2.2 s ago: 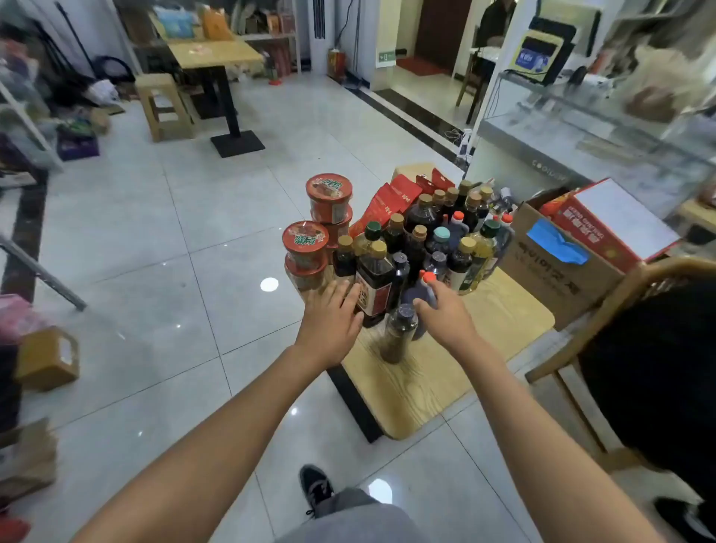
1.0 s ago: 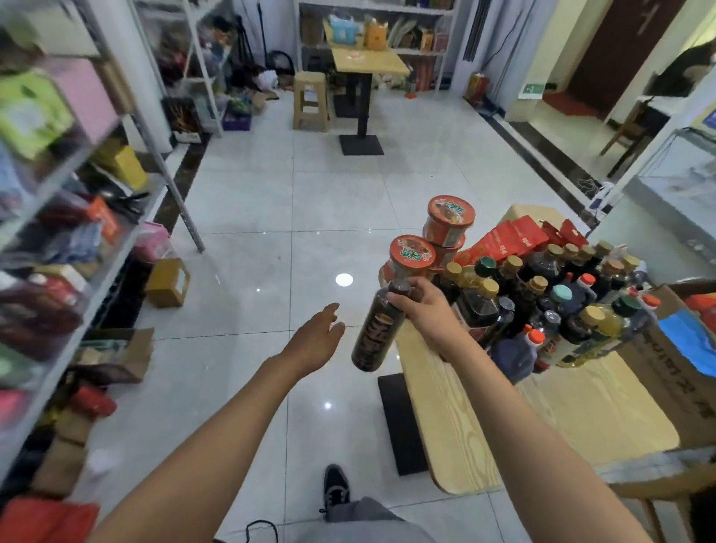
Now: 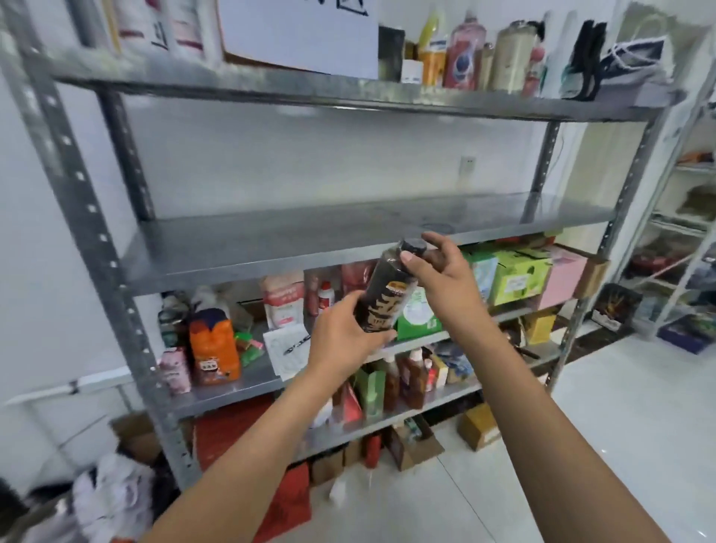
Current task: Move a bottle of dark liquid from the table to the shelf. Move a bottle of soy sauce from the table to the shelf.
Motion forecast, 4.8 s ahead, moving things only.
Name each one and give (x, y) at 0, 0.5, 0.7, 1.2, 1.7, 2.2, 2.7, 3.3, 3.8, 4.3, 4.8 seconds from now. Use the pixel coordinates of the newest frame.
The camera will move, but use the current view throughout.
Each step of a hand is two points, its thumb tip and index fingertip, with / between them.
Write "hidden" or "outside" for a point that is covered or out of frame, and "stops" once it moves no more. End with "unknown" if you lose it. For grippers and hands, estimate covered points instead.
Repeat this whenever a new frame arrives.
slim dark drink bottle with black cap and gold lettering: (388, 288) (249, 215) (211, 199) (180, 192) (169, 189) stops
left hand: (399, 335)/(376, 301) (270, 259)/(247, 237) (238, 235)/(208, 216) (203, 217)/(173, 204) (189, 211)/(163, 202) (186, 211)/(158, 201) (249, 220)/(241, 193) (491, 319)/(501, 274) outside unknown
right hand: (404, 252)/(416, 235) (300, 212)/(302, 190) (271, 206)/(272, 187) (230, 204)/(229, 188) (222, 192)/(219, 179) (228, 200)/(226, 187) (272, 214)/(281, 198) (513, 331)/(541, 305) unknown

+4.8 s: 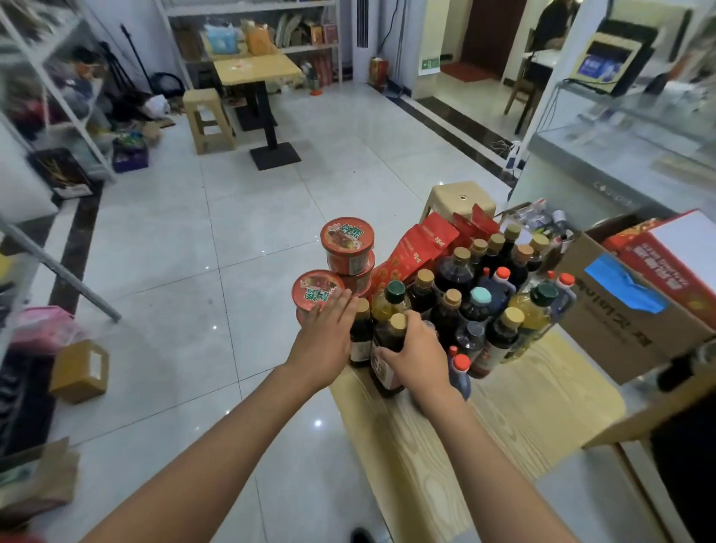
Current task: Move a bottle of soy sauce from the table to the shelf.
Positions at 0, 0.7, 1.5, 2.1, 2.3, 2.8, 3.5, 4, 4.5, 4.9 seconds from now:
large square soy sauce bottle with gold cap and red-white label: (387, 356) (338, 410) outside hidden hidden hidden hidden hidden hidden hidden
left hand: (348, 325)/(355, 291) (297, 357)/(315, 324) outside unknown
right hand: (376, 351)/(398, 319) (328, 395)/(352, 347) outside unknown

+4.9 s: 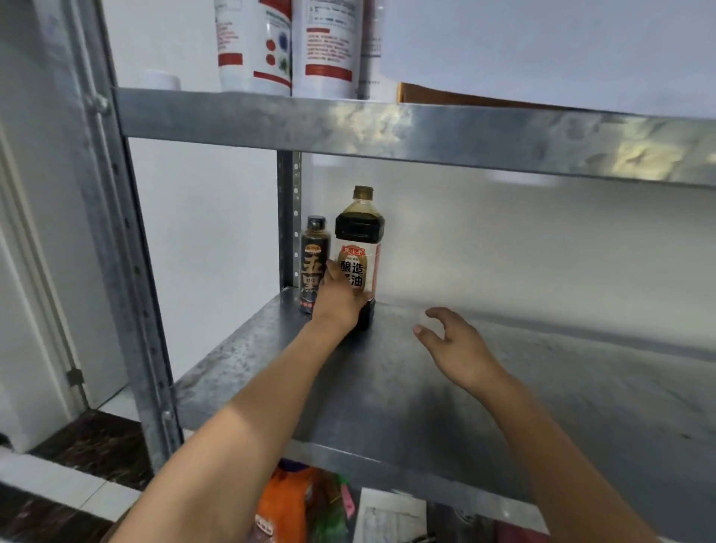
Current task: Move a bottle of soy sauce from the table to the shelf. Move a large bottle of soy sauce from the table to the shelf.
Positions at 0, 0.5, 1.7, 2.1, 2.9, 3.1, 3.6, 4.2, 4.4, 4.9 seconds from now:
left hand: (368, 291)/(330, 260) (412, 377)/(416, 333) unknown
right hand: (417, 323)/(425, 309) (444, 414)/(471, 385) unknown

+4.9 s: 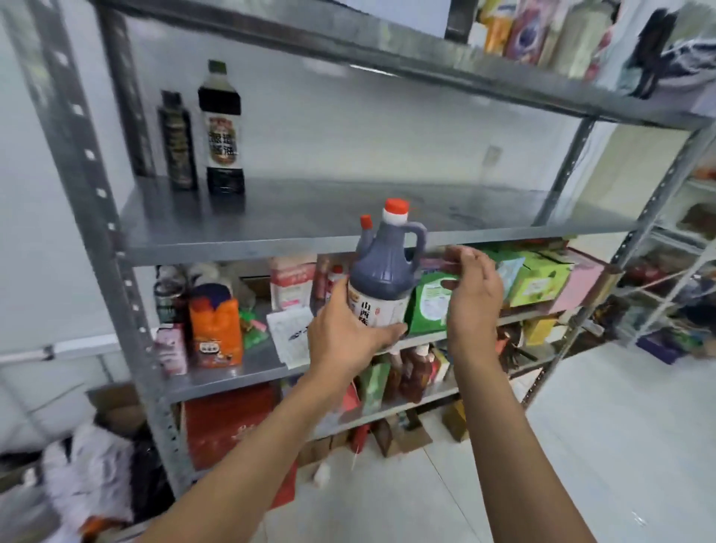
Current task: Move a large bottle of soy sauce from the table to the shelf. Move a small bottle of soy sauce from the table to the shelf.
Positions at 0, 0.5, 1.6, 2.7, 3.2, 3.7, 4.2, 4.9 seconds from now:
dark sauce jug with red cap, spout and handle: (381, 277) (301, 175) (269, 150) stops
left hand: (409, 330)/(364, 285) (333, 210)/(287, 188) (295, 172)/(254, 154) (399, 249)/(395, 247) outside unknown
right hand: (466, 254)/(446, 249) (354, 175)/(345, 178) (311, 163)/(307, 153) (423, 290)/(435, 273) outside unknown

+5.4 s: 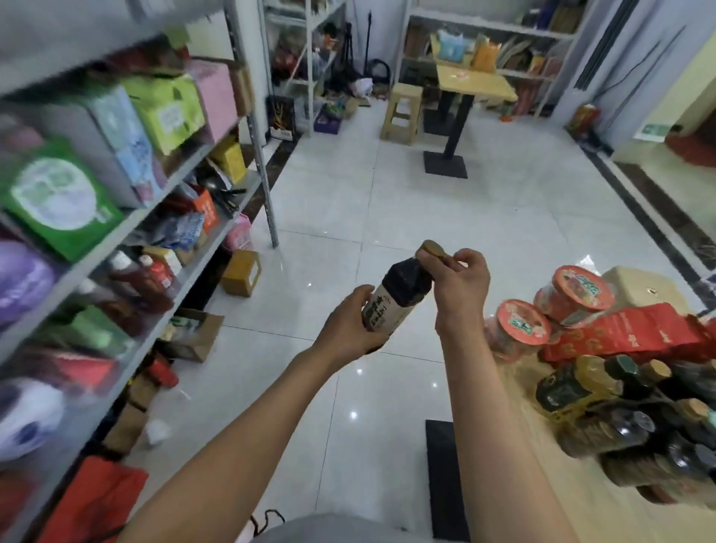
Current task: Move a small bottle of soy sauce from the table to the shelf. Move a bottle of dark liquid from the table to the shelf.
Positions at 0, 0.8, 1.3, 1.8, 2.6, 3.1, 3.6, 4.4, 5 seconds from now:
small soy sauce bottle with gold cap and cream label: (396, 296) outside outside outside outside outside stops
left hand: (393, 332)/(381, 293) outside outside outside outside outside outside (483, 293)/(494, 249) (617, 386)/(623, 351)
right hand: (420, 253)/(450, 254) outside outside outside outside outside (10, 145)/(19, 116) (507, 326)/(536, 302) (641, 431)/(672, 430)

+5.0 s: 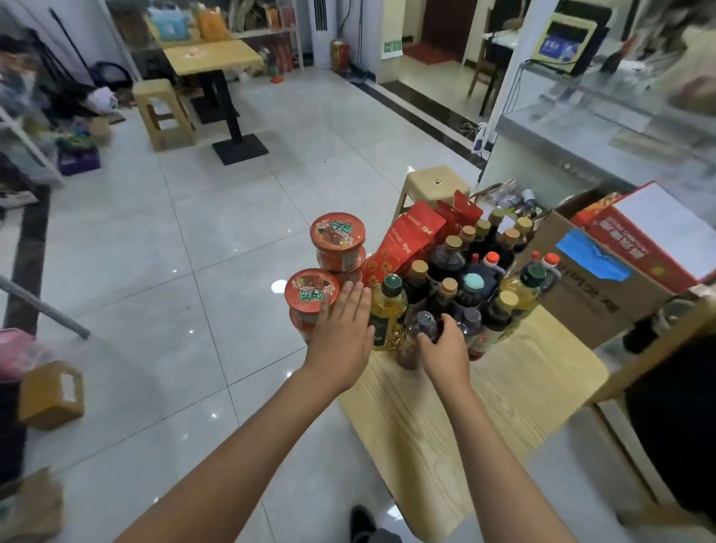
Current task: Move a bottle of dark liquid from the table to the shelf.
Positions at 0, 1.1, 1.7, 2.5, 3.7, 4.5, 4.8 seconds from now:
slim dark drink bottle with black cap and gold lettering: (415, 340) (392, 323) (120, 308) hidden hidden hidden hidden
left hand: (371, 319)/(366, 283) (395, 375)/(375, 322) (207, 335)/(143, 314) unknown
right hand: (421, 332)/(442, 314) (419, 273)/(428, 276) (146, 231)/(170, 231) unknown

